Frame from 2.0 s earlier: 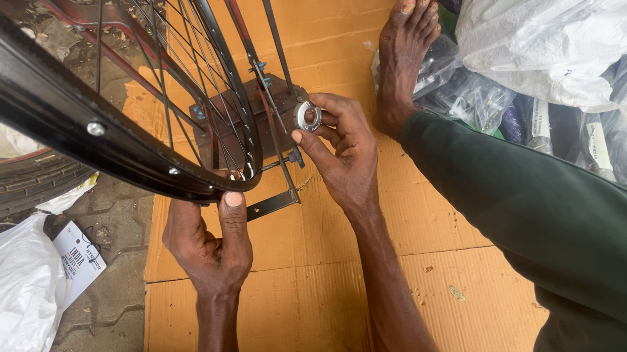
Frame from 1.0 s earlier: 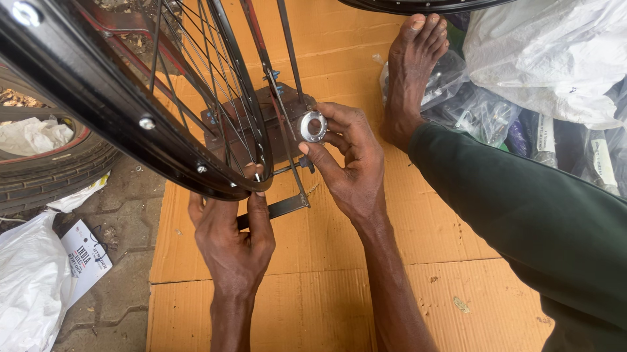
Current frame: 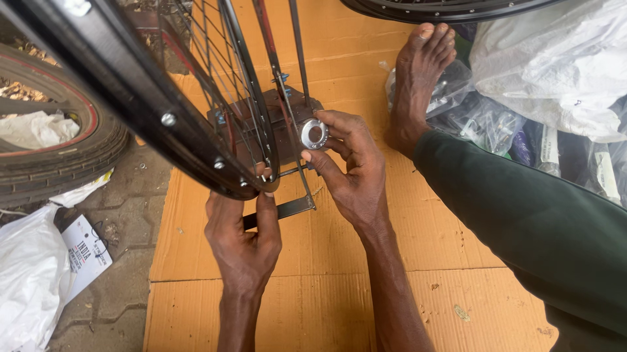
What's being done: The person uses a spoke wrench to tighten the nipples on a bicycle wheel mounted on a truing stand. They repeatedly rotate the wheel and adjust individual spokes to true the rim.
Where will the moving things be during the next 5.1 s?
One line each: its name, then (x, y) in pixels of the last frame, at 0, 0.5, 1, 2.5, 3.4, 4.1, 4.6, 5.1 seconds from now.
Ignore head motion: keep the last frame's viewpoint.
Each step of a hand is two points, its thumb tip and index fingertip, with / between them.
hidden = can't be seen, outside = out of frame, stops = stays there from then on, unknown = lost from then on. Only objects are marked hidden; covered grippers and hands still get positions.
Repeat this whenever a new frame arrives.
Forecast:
black spoked bicycle wheel: (181, 83) (198, 43) outside outside outside outside outside outside
round silver spoke wrench: (313, 134) (268, 102) (201, 1) hidden hidden outside outside outside
left hand: (267, 193)/(265, 173) (255, 171)/(239, 156) (191, 26)/outside outside outside outside outside (215, 52)/outside
right hand: (305, 155)/(319, 116) (277, 130)/(268, 79) outside outside outside outside outside outside

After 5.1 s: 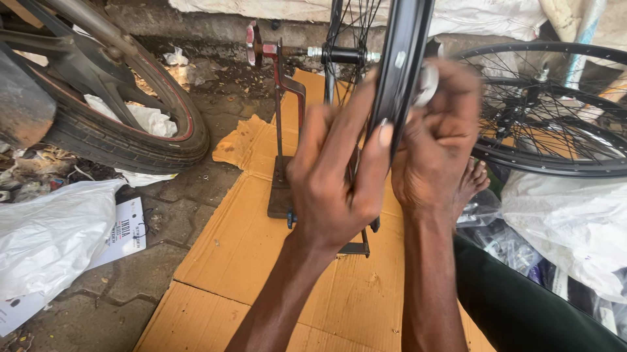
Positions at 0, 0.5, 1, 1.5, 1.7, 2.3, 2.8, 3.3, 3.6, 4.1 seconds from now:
black spoked bicycle wheel: (380, 68) (374, 87) (359, 153) (389, 125) (385, 100) (377, 70) (380, 53) (383, 69) (382, 105) (378, 84)
round silver spoke wrench: (425, 85) hidden hidden hidden hidden (431, 45) (411, 55) (391, 65) (380, 71) hidden
left hand: (373, 130)/(367, 80) (391, 91)/(380, 71) (399, 120)/(392, 127) (378, 69)/(385, 96) (378, 64)/(396, 47) (368, 153)/(360, 117) (377, 107)/(371, 64) (384, 102)/(371, 53) (352, 73)/(392, 65) (355, 159)/(348, 121)
right hand: (399, 105)/(422, 79) (411, 64)/(394, 70) unknown

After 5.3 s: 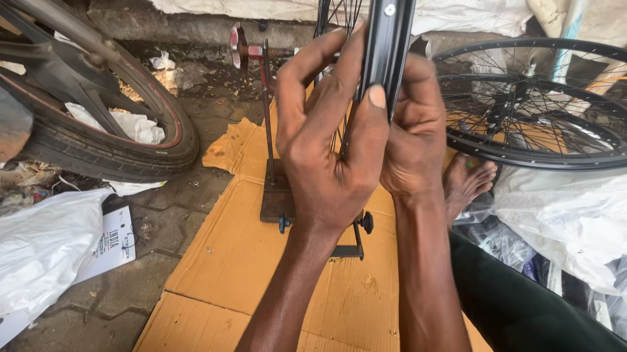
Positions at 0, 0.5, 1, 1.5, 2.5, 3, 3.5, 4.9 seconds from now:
black spoked bicycle wheel: (370, 64) (374, 105) (364, 71) (370, 67) (301, 144) (272, 162) (269, 167) (265, 166)
round silver spoke wrench: hidden (367, 68) hidden hidden (407, 216) (402, 218) (400, 218) (397, 216)
left hand: (366, 101)/(353, 47) (343, 78)/(381, 75) (330, 85)/(346, 75) (370, 115)/(363, 75) (318, 245)/(299, 235) (316, 254)/(310, 243) (314, 258)/(312, 251) (310, 253)/(311, 247)
right hand: (366, 96)/(381, 73) (389, 83)/(390, 79) (343, 127)/(378, 85) (383, 116)/(388, 101) (408, 214)/(413, 200) (406, 219)/(411, 204) (403, 217)/(407, 203) (399, 215)/(402, 202)

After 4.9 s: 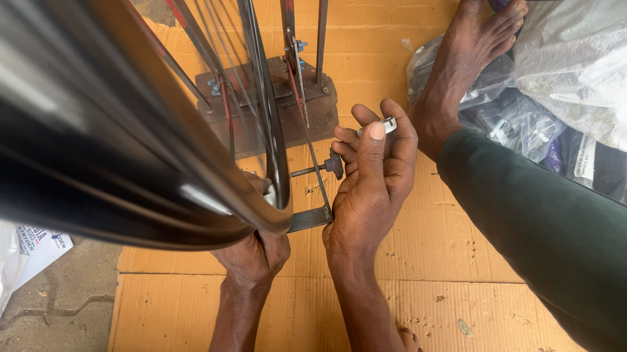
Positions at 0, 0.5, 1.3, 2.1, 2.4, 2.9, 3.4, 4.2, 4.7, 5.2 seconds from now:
black spoked bicycle wheel: (167, 98) (166, 100) (164, 96) (163, 106) (161, 107) (163, 113) (163, 114) (168, 129) (169, 129) (169, 120)
left hand: (273, 201)/(273, 191) (274, 207)/(272, 192) (273, 205)/(272, 190) (268, 222)/(261, 193) (271, 207)/(271, 195) (278, 218)/(268, 199) (280, 211)/(269, 201) (262, 229)/(246, 207) (268, 204)/(263, 196) (266, 205)/(257, 193)
right hand: (381, 129)/(385, 103) (379, 127)/(385, 103) (376, 128)/(382, 103) (375, 125)/(380, 102) (373, 127)/(379, 102) (373, 126)/(379, 103) (374, 125)/(379, 103) (369, 126)/(378, 102) (366, 127)/(376, 103) (359, 129)/(375, 111)

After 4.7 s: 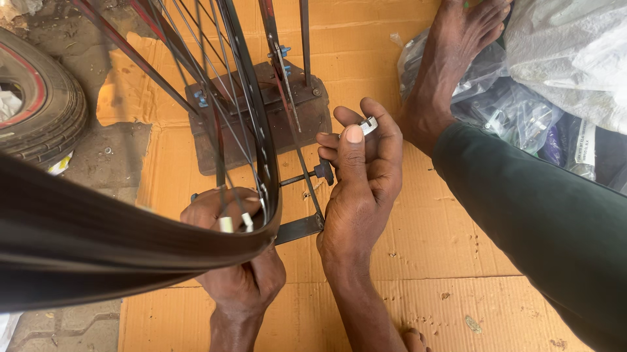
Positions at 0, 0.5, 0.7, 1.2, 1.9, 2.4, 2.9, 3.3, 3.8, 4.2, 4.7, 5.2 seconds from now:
black spoked bicycle wheel: (157, 147) (155, 138) (145, 129) (106, 44) hidden outside outside outside outside hidden outside (288, 5)
round silver spoke wrench: (362, 128) (360, 128) (344, 117) (321, 123) hidden hidden hidden hidden hidden hidden hidden hidden
left hand: (263, 214)/(257, 206) (261, 215)/(251, 204) (262, 216)/(250, 204) (252, 213)/(246, 194) unknown
right hand: (356, 129)/(365, 103) (350, 131)/(365, 111) (328, 132)/(352, 101) (304, 153)/(341, 94) outside outside unknown

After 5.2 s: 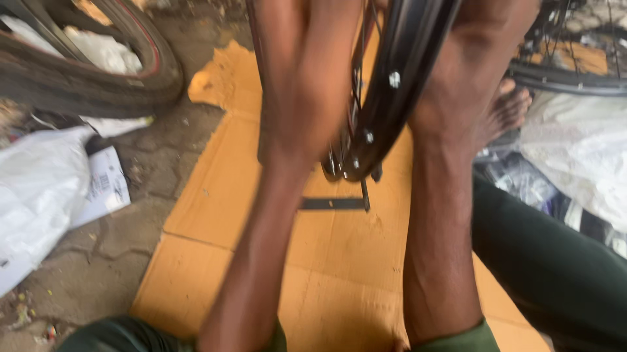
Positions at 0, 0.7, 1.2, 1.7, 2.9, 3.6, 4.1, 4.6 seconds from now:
black spoked bicycle wheel: (397, 54) outside outside outside outside outside outside outside
right hand: (421, 5)/(441, 10) outside outside outside outside outside outside outside

